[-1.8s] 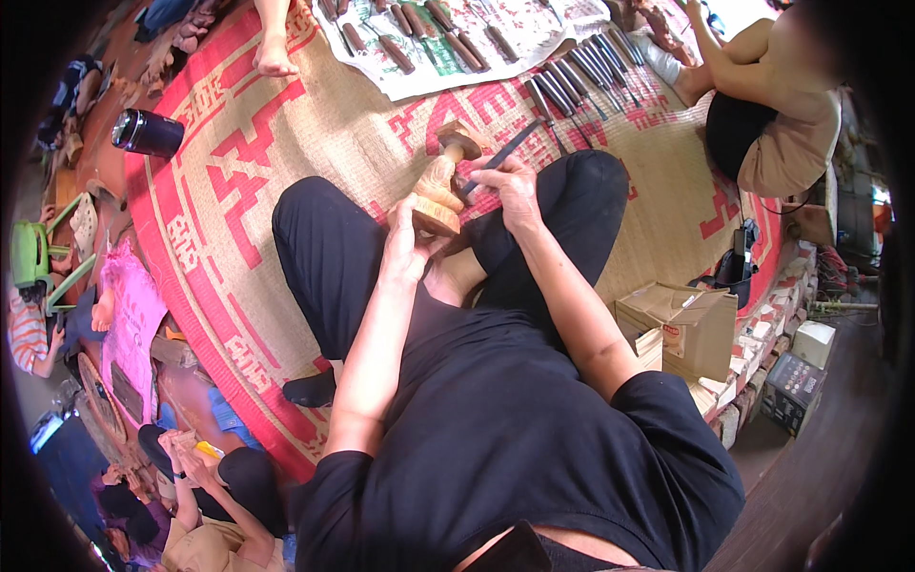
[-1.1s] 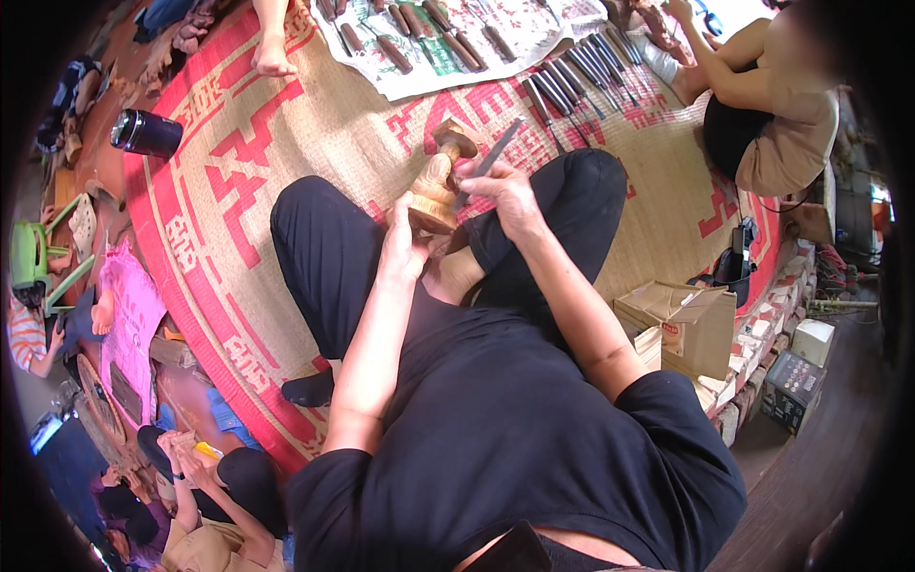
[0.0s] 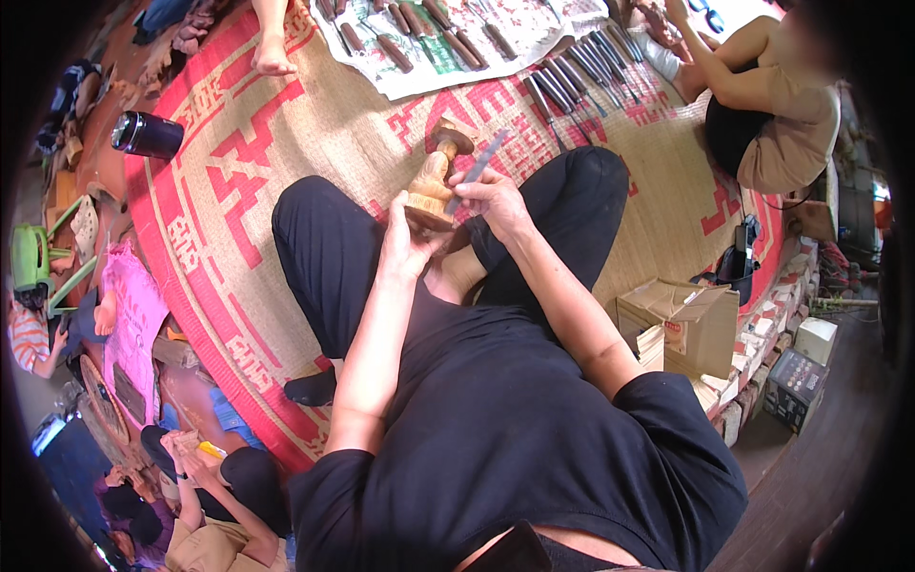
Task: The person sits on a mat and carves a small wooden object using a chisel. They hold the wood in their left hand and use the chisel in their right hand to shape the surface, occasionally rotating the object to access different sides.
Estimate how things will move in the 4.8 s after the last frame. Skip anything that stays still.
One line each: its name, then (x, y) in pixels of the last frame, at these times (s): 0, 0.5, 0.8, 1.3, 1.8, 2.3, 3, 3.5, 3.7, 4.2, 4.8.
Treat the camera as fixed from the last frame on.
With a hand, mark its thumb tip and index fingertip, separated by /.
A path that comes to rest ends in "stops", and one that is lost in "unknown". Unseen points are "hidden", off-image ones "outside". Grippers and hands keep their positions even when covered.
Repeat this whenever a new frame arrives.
left hand: (400, 192)/(423, 194) (399, 194)/(423, 196) (398, 194)/(422, 195) (400, 194)/(423, 195) (402, 192)/(423, 192) (403, 194)/(421, 193) (412, 195)/(410, 193) (414, 195)/(406, 191) stops

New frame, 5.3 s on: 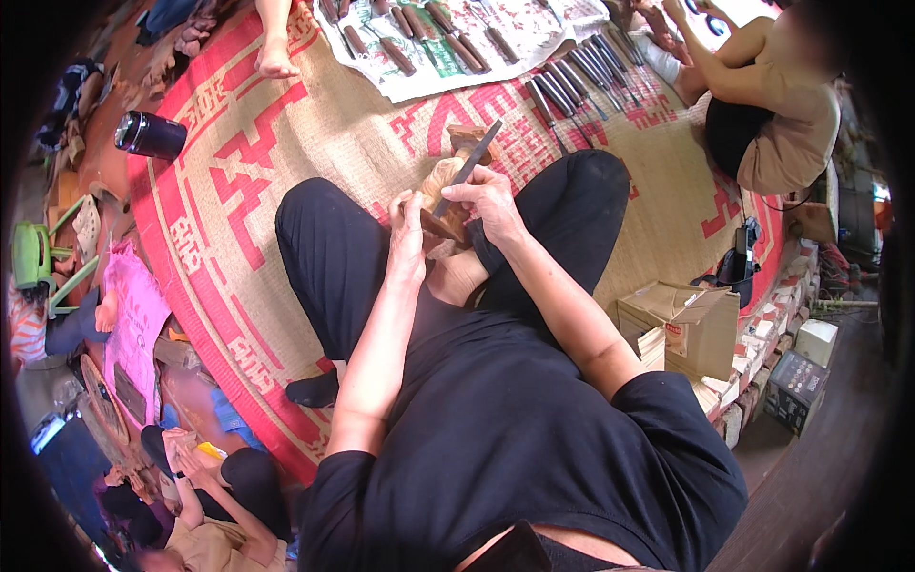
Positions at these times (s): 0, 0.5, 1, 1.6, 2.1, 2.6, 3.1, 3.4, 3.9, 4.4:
flat metal chisel: (469, 166) (487, 158) (472, 165) (492, 163) (501, 175) (500, 174) (492, 176) (497, 170) stops
left hand: (414, 195)/(413, 191) (421, 197)/(413, 191) (425, 199)/(411, 192) (423, 200)/(407, 198) (436, 202)/(413, 201) (431, 200)/(416, 202) (431, 200)/(407, 195) (422, 198)/(407, 194) (427, 200)/(415, 196) (436, 204)/(408, 193)
right hand: (450, 189)/(460, 188) (461, 181)/(467, 176) (454, 186)/(460, 182) (466, 186)/(473, 183) (476, 196)/(477, 189) (472, 192)/(475, 188) stops

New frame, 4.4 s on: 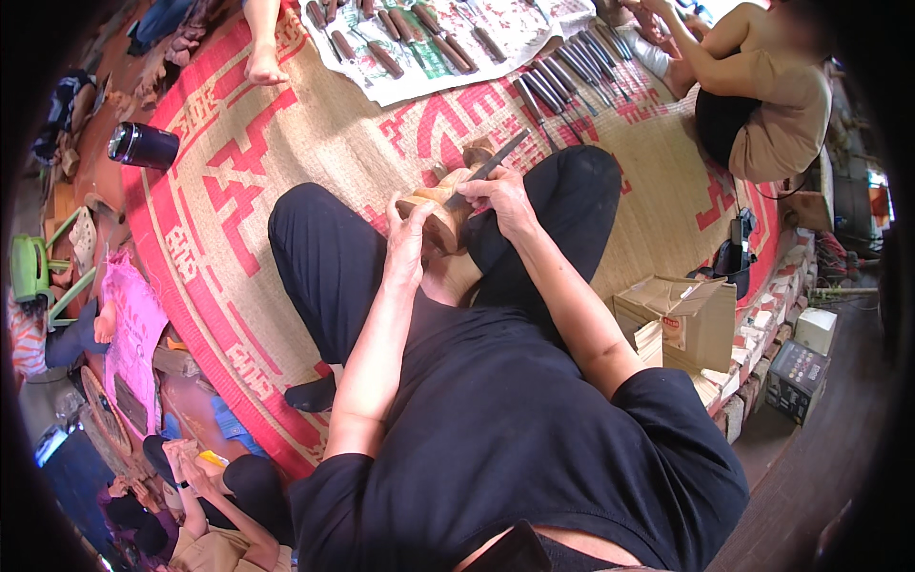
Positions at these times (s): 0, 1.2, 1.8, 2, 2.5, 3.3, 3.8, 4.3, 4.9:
small carved wooden statue: (445, 197) (442, 211) stops
flat metal chisel: (488, 167) (484, 174) (469, 180) (476, 175) (466, 177) (480, 177) (479, 175) (476, 172) (459, 176)
left hand: (428, 205)/(400, 195) (420, 214)/(418, 203) (407, 211)/(410, 207) stops
right hand: (462, 188)/(467, 185) (459, 201)/(456, 196) (447, 202)/(450, 203) (450, 197)/(454, 198) (444, 201)/(449, 202) (453, 198)/(457, 200) (452, 198)/(457, 199) (447, 198)/(455, 201) (439, 205)/(450, 207)

